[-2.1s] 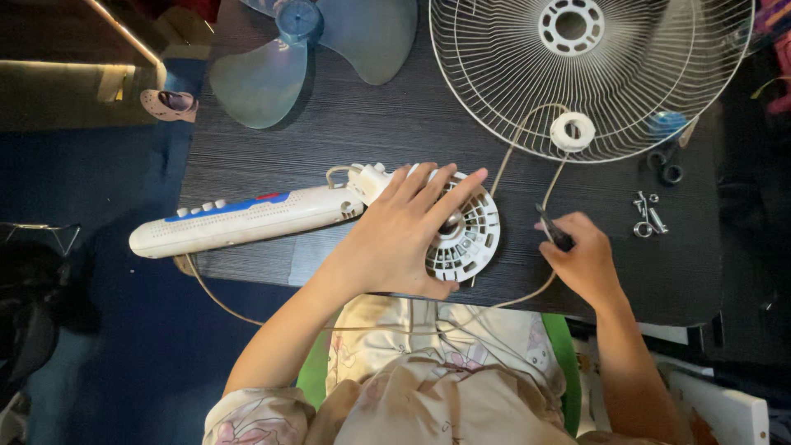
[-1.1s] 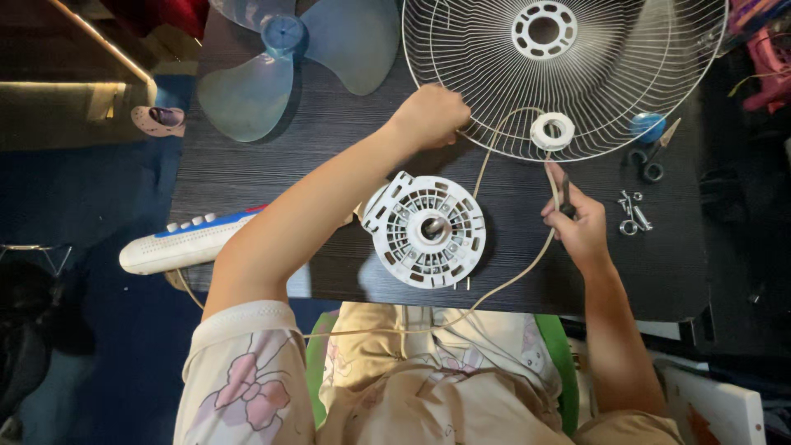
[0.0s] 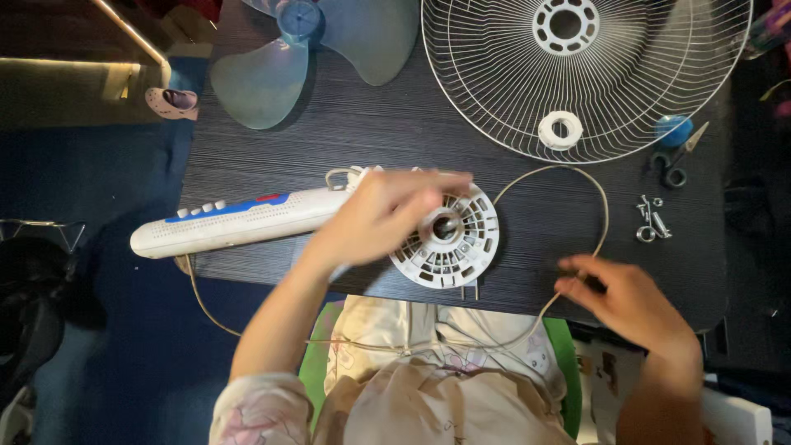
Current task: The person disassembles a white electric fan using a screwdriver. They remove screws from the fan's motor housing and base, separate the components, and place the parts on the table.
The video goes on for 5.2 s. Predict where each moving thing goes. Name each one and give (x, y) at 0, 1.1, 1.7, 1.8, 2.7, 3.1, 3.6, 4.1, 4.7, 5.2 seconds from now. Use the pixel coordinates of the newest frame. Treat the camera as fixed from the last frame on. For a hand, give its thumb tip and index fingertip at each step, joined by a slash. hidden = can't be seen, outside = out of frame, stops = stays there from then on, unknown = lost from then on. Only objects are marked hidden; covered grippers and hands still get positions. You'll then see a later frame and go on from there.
white fan motor housing: (445, 229) (446, 233) (445, 251) stops
black-handled screwdriver: (588, 281) (518, 244) (558, 237) (554, 230) (540, 238) (536, 234) (528, 226) (526, 225) (522, 215) (521, 221)
beige power cord: (539, 321) (509, 317) stops
left hand: (450, 198)/(468, 177) (449, 234)/(454, 218) (462, 265)/(461, 244) (463, 268)/(460, 241) (465, 272)/(464, 242) (462, 274)/(451, 253) (456, 267)/(442, 255) (446, 268)/(437, 264) (441, 272)/(461, 246) (439, 272)/(457, 252)
right hand: (559, 288)/(559, 267) (498, 249)/(495, 220) (547, 251)/(567, 225) (542, 244)/(547, 223) (527, 247)/(545, 218) (515, 246)/(529, 217) (495, 240)/(542, 207) (500, 241)/(520, 207) (482, 227)/(527, 201) (484, 230)/(524, 214)

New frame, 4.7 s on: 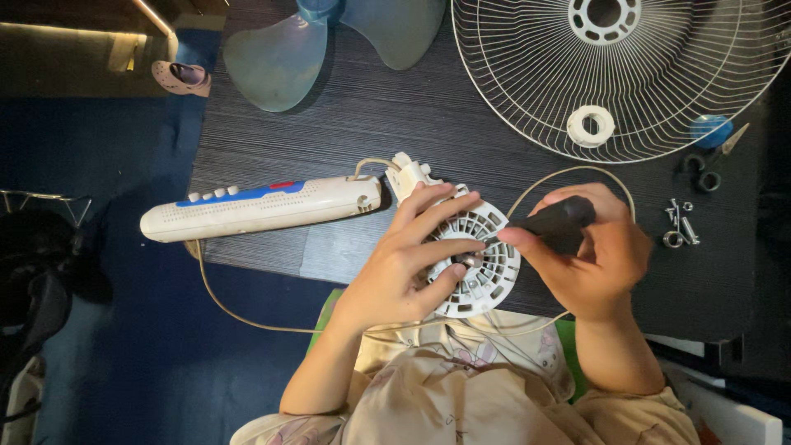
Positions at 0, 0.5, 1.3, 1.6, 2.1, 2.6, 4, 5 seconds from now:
black-handled screwdriver: (548, 221) (546, 227) (533, 235) (529, 248) (517, 226) (519, 231) (521, 196) (438, 193)
left hand: (457, 275)/(480, 249) (455, 275)/(476, 256) (454, 273)/(473, 252) (460, 274)/(474, 237) (491, 280)/(469, 184) (513, 252)/(518, 171) (500, 233)/(500, 150) (440, 218)/(426, 172)
right hand: (504, 232)/(555, 207) (505, 234)/(550, 221) (514, 246)/(560, 201) (569, 226)/(578, 199) (511, 237)/(527, 212) (501, 259)/(530, 198) (531, 219)/(557, 188) (511, 207)/(508, 193)

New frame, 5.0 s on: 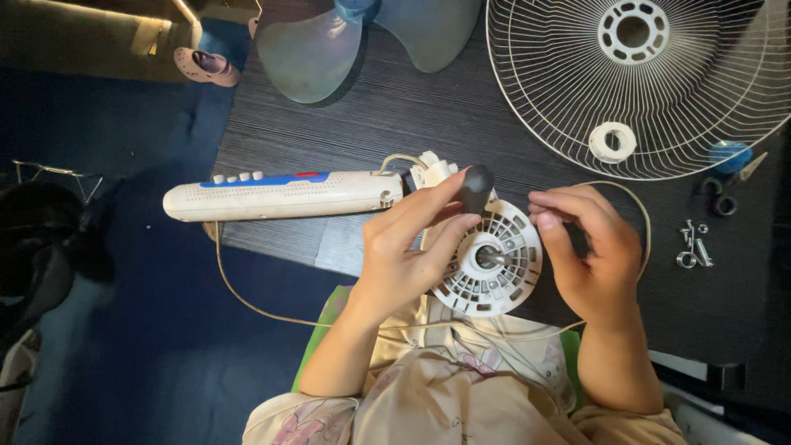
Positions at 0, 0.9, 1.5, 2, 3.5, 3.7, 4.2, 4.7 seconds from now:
white fan motor housing: (483, 255) (484, 254) (485, 249) (484, 246) (484, 246) (445, 238) stops
black-handled screwdriver: (475, 192) (487, 206) (488, 207) (363, 237) (548, 334) (586, 288) (548, 267) (529, 267)
left hand: (472, 217)/(466, 170) (479, 228)/(480, 185) (479, 227)/(484, 183) (397, 249)/(374, 218) (505, 328)/(515, 311) (490, 294)/(478, 285) (485, 283)/(472, 271) (486, 283)/(473, 271)
right hand: (541, 212)/(540, 197) (512, 243)/(522, 240) (506, 246)/(521, 242) (552, 219)/(539, 193) (520, 340)/(551, 307) (584, 304)/(630, 264) (541, 276)/(570, 237) (528, 280)/(566, 240)

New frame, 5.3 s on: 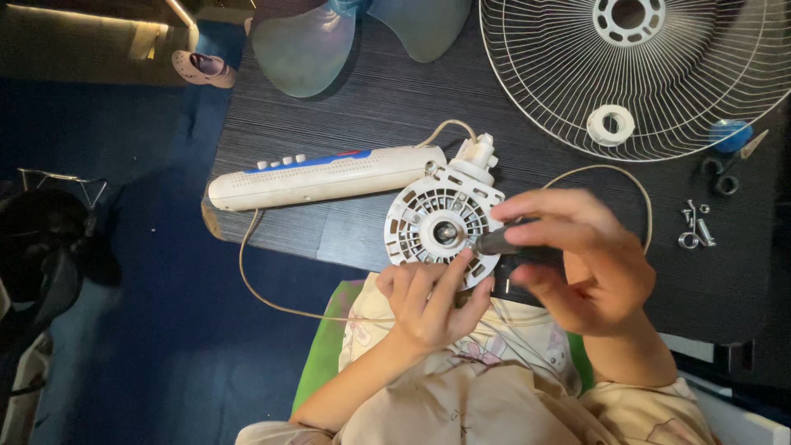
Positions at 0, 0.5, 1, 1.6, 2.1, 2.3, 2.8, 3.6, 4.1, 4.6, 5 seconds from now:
black-handled screwdriver: (507, 241) (499, 234) (498, 235) (508, 238) (538, 236) (522, 234) (518, 236) (506, 238) (496, 240) (495, 227) (498, 219)
left hand: (487, 275)/(466, 248) (471, 249)/(468, 226) (470, 261)/(464, 242) (472, 256)/(463, 242) (472, 259)/(468, 246) (466, 262)/(460, 236) (467, 264)/(461, 243) (472, 261)/(463, 241) (482, 255)/(475, 235) (489, 261)/(489, 202) (488, 251)/(491, 206)
right hand: (509, 262)/(516, 229) (494, 269)/(512, 232) (519, 230)/(508, 216) (542, 232)/(537, 225) (577, 235)/(578, 215) (554, 232)/(559, 216) (550, 234)/(552, 217) (506, 251)/(525, 223) (504, 247)/(513, 221) (515, 240)/(515, 211) (515, 228)/(515, 200)

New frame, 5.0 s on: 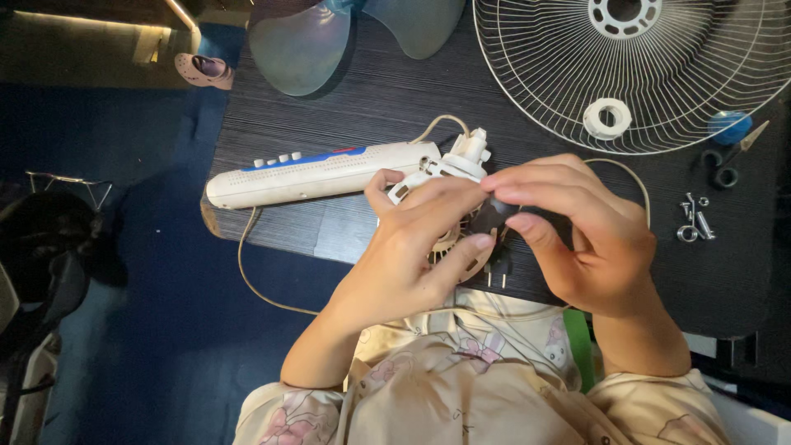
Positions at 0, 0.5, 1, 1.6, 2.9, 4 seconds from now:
black-handled screwdriver: (493, 213) (494, 213) (485, 201) (437, 214) (494, 297) (397, 183)
left hand: (485, 245)/(486, 200) (491, 244)/(497, 190) (497, 234)/(481, 194) (460, 241)/(436, 208) (507, 295)/(502, 269) (414, 195)/(394, 157)
right hand: (510, 221)/(509, 193) (507, 219)/(517, 187) (488, 241)/(483, 217) (471, 255)/(481, 249) (730, 196)/(738, 197) (595, 194)/(592, 182)

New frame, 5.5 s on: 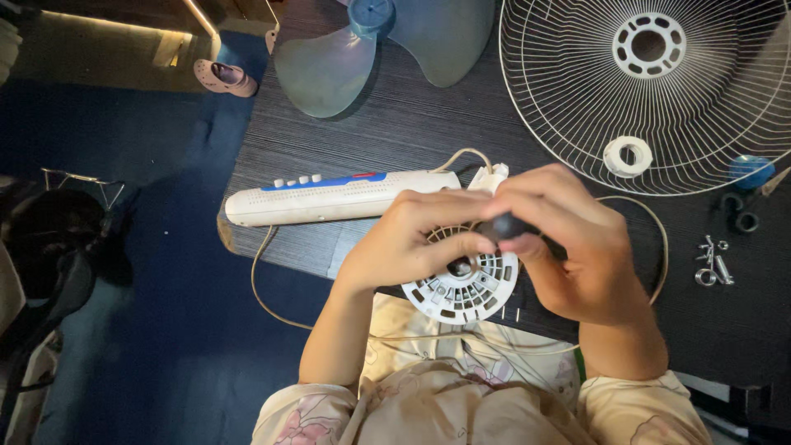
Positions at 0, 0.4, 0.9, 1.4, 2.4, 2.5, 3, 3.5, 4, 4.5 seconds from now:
black-handled screwdriver: (501, 227) (501, 220) (495, 222) (492, 226) (492, 223) (491, 223) (491, 219) (422, 194) (417, 199) (415, 198)
left hand: (488, 248)/(503, 207) (492, 244)/(497, 198) (480, 243)/(487, 215) (485, 248)/(490, 212) (476, 240)/(487, 210) (479, 240)/(488, 209) (475, 238)/(481, 205) (431, 219)/(424, 185) (431, 225)/(421, 193) (430, 223)/(420, 191)
right hand: (491, 234)/(493, 203) (483, 227)/(490, 186) (499, 234)/(495, 201) (482, 240)/(487, 208) (488, 234)/(494, 204) (489, 233)/(495, 203) (501, 235)/(511, 198) (470, 245)/(467, 231) (463, 234)/(463, 222) (473, 235)/(475, 225)

